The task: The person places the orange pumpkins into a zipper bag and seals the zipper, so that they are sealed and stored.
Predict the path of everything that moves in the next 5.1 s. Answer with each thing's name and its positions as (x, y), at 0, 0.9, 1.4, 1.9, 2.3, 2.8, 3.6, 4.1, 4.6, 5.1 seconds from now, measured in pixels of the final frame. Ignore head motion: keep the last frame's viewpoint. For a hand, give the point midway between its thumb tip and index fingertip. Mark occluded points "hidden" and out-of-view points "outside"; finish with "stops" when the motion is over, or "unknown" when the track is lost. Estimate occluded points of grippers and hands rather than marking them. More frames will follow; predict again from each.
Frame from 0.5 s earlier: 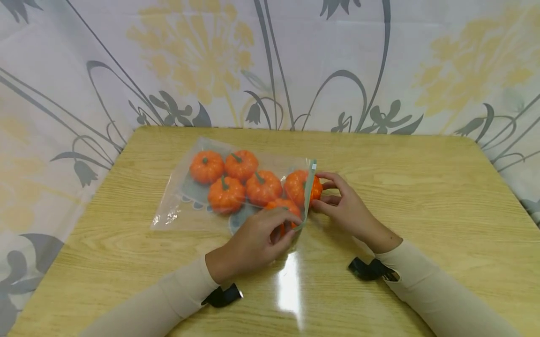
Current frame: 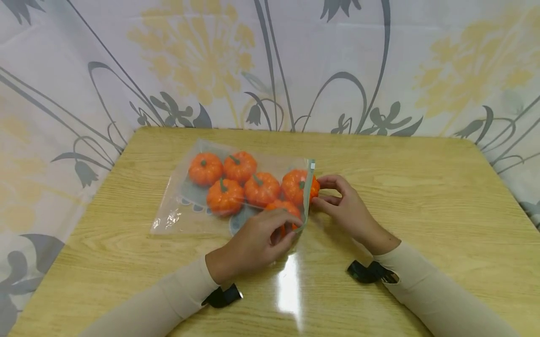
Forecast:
orange pumpkin: (300, 187) (292, 186) (287, 183) (281, 183) (281, 188) stops
clear zipper bag: (236, 194) (236, 196) (235, 197) (233, 198) (231, 199) (232, 200) (233, 201) (235, 204) stops
left hand: (300, 230) (303, 235) (302, 233) (302, 230) (303, 230) (304, 232) (301, 229) (288, 168) (293, 154) (297, 162)
right hand: (316, 190) (314, 193) (307, 198) (304, 201) (316, 192) (311, 169) (307, 174) (309, 174) (307, 171) (305, 170)

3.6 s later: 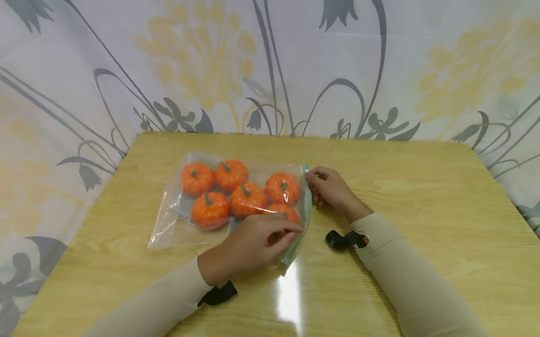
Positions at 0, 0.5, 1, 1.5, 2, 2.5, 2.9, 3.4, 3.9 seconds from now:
orange pumpkin: (283, 188) (283, 188) (283, 188) (283, 188) (283, 188) (283, 188) (276, 189) (271, 184) (266, 181)
left hand: (300, 231) (288, 171) (293, 157) (297, 165) (300, 170) (296, 168) (295, 161) (289, 154) (285, 149)
right hand: (307, 177) (308, 177) (307, 175) (305, 173) (305, 174) (301, 178) (297, 184) (294, 192) (294, 203)

